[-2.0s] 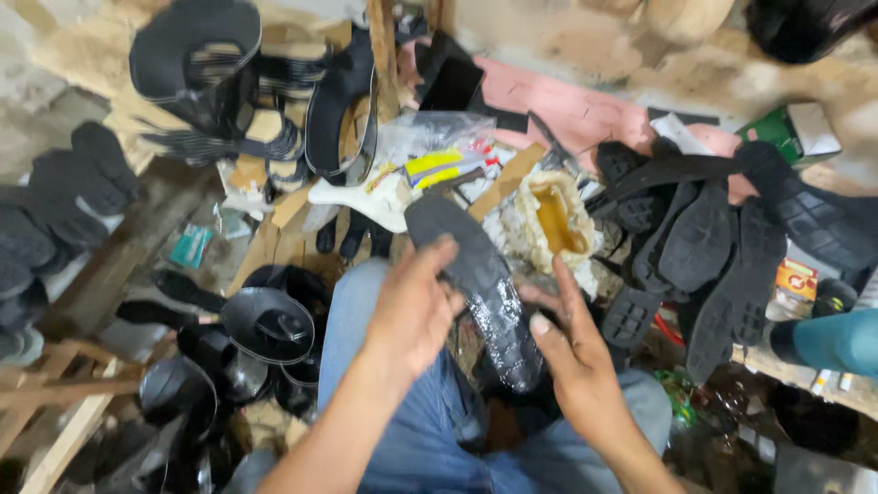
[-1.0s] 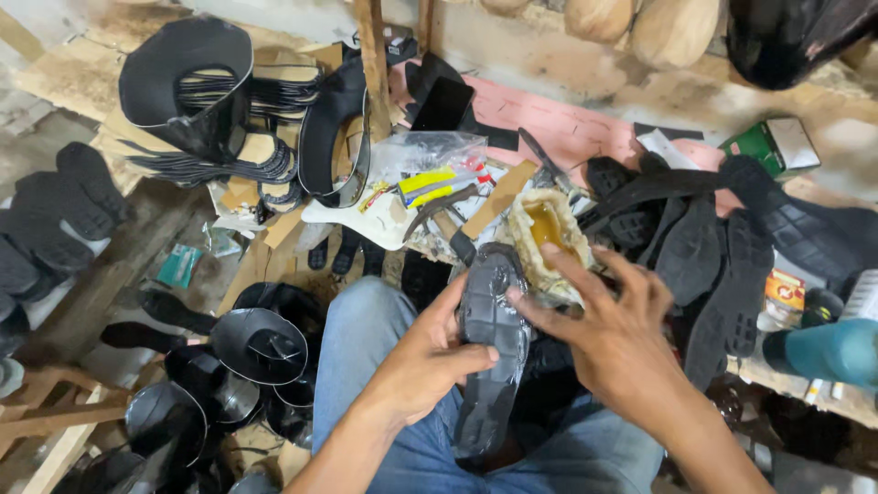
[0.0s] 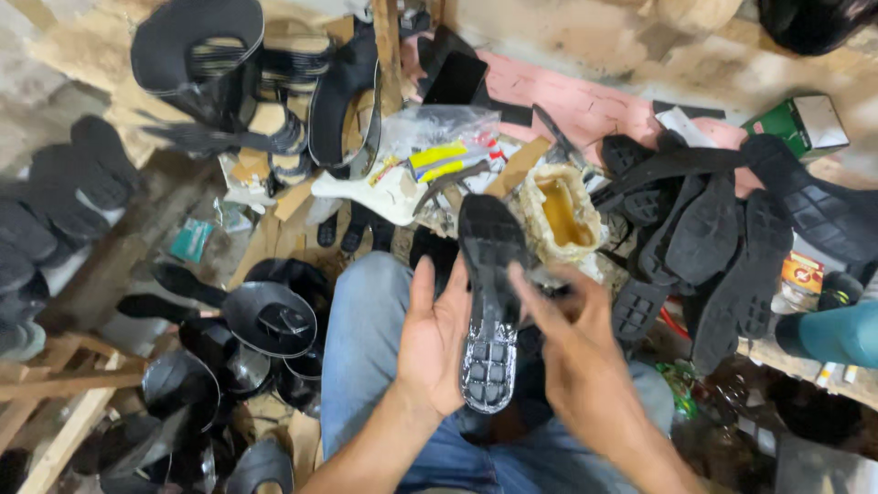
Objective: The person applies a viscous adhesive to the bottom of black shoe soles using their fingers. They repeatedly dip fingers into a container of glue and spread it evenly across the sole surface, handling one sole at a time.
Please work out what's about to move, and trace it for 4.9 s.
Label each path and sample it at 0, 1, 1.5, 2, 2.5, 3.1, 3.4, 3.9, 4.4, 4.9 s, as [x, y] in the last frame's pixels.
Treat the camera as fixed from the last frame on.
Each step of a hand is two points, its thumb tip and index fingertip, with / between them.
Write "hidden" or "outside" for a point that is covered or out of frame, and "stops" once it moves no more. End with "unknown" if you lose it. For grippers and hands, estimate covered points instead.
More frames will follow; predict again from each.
black rubber shoe sole: [491, 302] [412, 279] [265, 344] [147, 259] [197, 244] stops
black rubber shoe sole: [705, 228] [705, 228] [705, 228] [705, 228] [705, 228] [796, 272] [601, 303] [431, 311] [483, 302] [499, 284]
left hand: [422, 262]/[488, 234] [308, 240]/[385, 205] [204, 322]/[233, 310] [97, 249]/[116, 258] [240, 270]/[245, 263] [433, 263]/[430, 236] [518, 323]/[524, 255] [426, 330]/[437, 317] [470, 284]/[491, 271] [493, 264]/[515, 245]
right hand: [556, 339]/[520, 276] [510, 360]/[439, 357] [540, 333]/[530, 290] [520, 366]/[510, 318] [617, 273]/[673, 217] [846, 295]/outside [708, 267]/[712, 192] [552, 238]/[551, 220] [555, 307]/[539, 257] [567, 330]/[532, 318]

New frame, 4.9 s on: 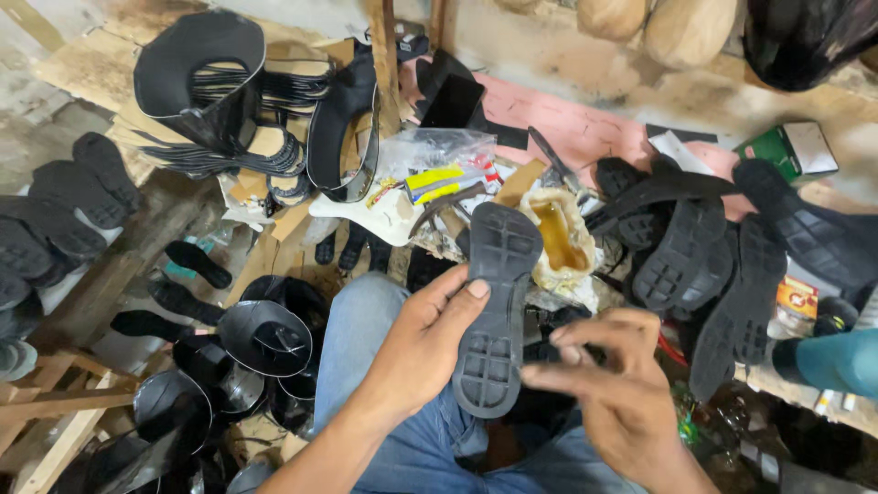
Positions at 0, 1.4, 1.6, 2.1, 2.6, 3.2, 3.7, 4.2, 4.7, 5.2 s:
black rubber shoe sole: [495, 309] [508, 203] [482, 287] [500, 282] [477, 313] [492, 320] [498, 329] [502, 321] [483, 308] [502, 316]
left hand: [488, 294]/[510, 274] [471, 273]/[424, 196] [486, 279]/[432, 205] [507, 266]/[507, 242] [483, 310]/[465, 258] [499, 325]/[503, 257] [511, 338]/[515, 263] [515, 332]/[522, 256] [472, 293]/[471, 264] [504, 334]/[500, 264]
right hand: [563, 362]/[527, 351] [595, 316]/[613, 269] [547, 332]/[627, 269] [545, 286]/[574, 217] [539, 258]/[543, 238] [580, 299]/[555, 264] [606, 295]/[553, 266] [596, 288]/[540, 256] [533, 267]/[548, 232] [569, 298]/[553, 252]

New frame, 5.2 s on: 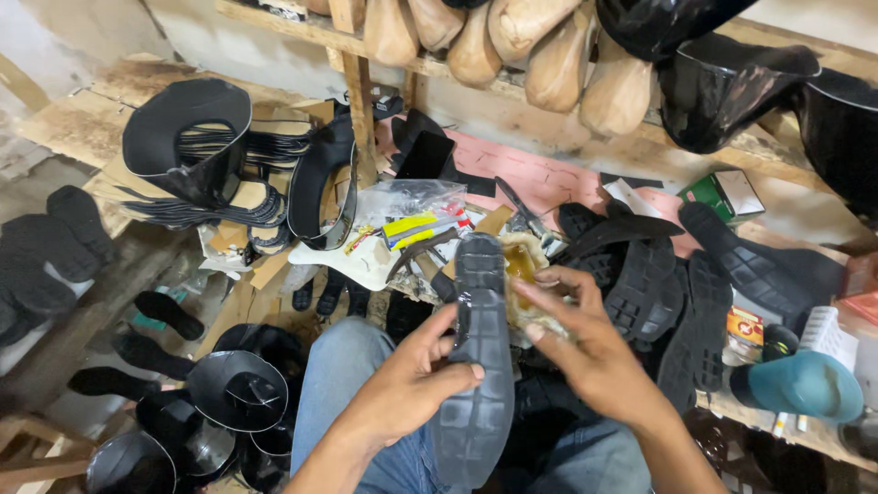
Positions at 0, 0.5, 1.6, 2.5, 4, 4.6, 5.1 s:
black rubber shoe sole: [477, 357] [480, 362] [462, 318] [414, 281] [462, 359] [454, 375] [478, 369]
left hand: [478, 375]/[473, 307] [481, 373]/[486, 310] [482, 366]/[469, 289] [448, 316]/[409, 247] [463, 338]/[469, 300] [449, 362]/[444, 310] [471, 364]/[467, 290]
right hand: [537, 338]/[520, 295] [536, 340]/[516, 338] [551, 346]/[512, 330] [513, 366]/[493, 334] [536, 357]/[495, 347] [510, 292]/[518, 268] [554, 362]/[485, 324]

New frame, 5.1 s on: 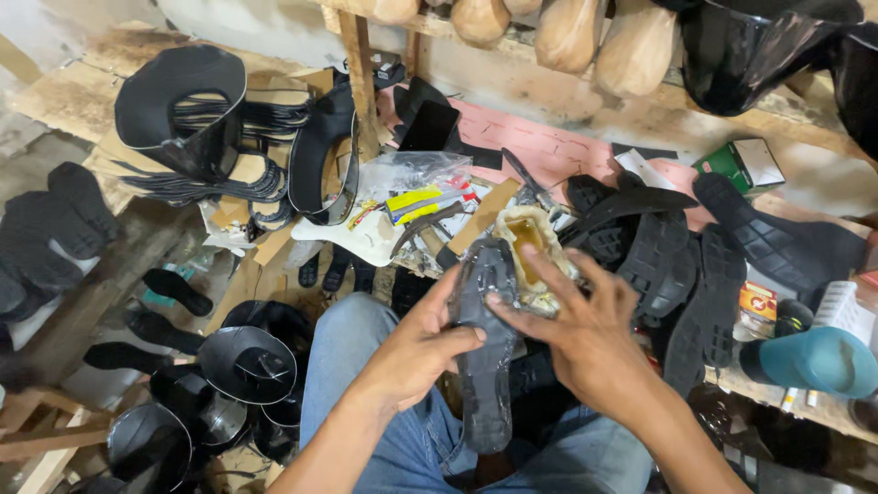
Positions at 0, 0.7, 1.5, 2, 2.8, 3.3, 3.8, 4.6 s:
black rubber shoe sole: [486, 343] [461, 326] [471, 311] [480, 328] [451, 288] [381, 281] [454, 249] [609, 278]
left hand: [479, 338]/[475, 264] [391, 245]/[451, 248] [391, 269]/[470, 249] [404, 279]/[482, 263] [330, 263]/[429, 213] [276, 249]/[352, 203] [360, 197]/[457, 175] [533, 227]/[601, 187]
right hand: [563, 336]/[493, 298] [535, 377]/[498, 308] [564, 353]/[499, 324] [560, 331]/[472, 314] [541, 374]/[539, 314] [491, 386]/[430, 383] [539, 378]/[588, 309] [614, 448]/[681, 376]

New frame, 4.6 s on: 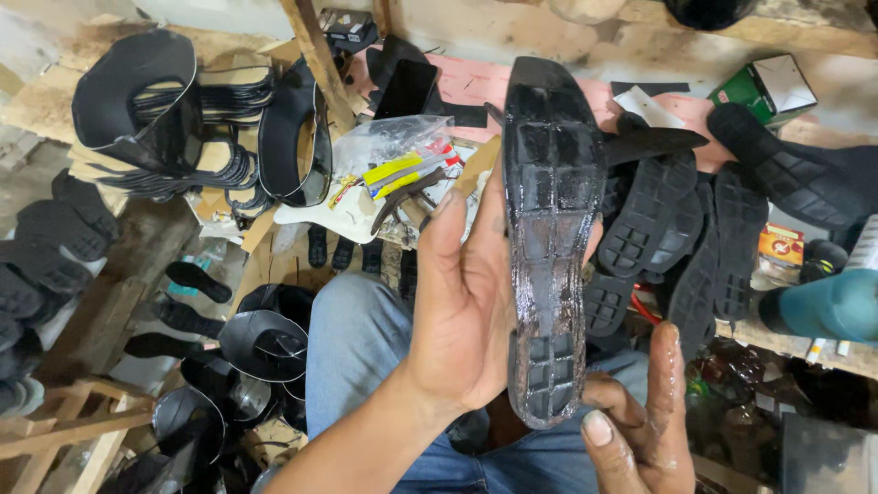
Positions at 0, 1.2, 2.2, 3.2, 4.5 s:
black rubber shoe sole: [549, 244] [533, 273] [505, 280] [467, 251] [491, 246]
left hand: [447, 195]/[542, 136] [380, 212]/[498, 146] [348, 213]/[450, 156] [242, 197]/[367, 126] [237, 236]/[373, 139]
right hand: [593, 421]/[669, 340] outside/[722, 423] [668, 473]/[721, 388] [542, 442]/[611, 329] [497, 446]/[630, 357]

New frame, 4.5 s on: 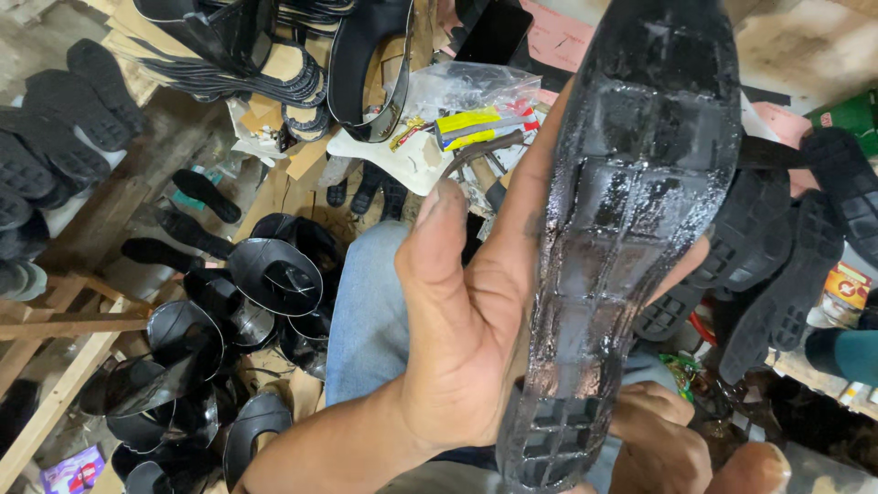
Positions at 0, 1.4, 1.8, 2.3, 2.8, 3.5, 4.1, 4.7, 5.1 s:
black rubber shoe sole: [617, 240] [266, 222] [295, 230] stops
black rubber shoe sole: [741, 226] [741, 226] [741, 226] [846, 250] [617, 281] [503, 281] [510, 279] [519, 281] [525, 289]
left hand: [433, 186]/[587, 97] [297, 159]/[308, 161] [288, 222]/[299, 218] [428, 241]/[439, 226] [648, 307]/[664, 274] [482, 296]/[511, 260] [473, 275]/[504, 237] [507, 282]/[530, 250] [526, 282]/[545, 243]
right hand: [591, 449]/[766, 392] [543, 382]/[579, 311] [704, 280]/[817, 233] outside [656, 426]/[825, 369] [572, 244]/[582, 187] [616, 227]/[612, 224] [576, 339]/[561, 275] [596, 358]/[572, 346]

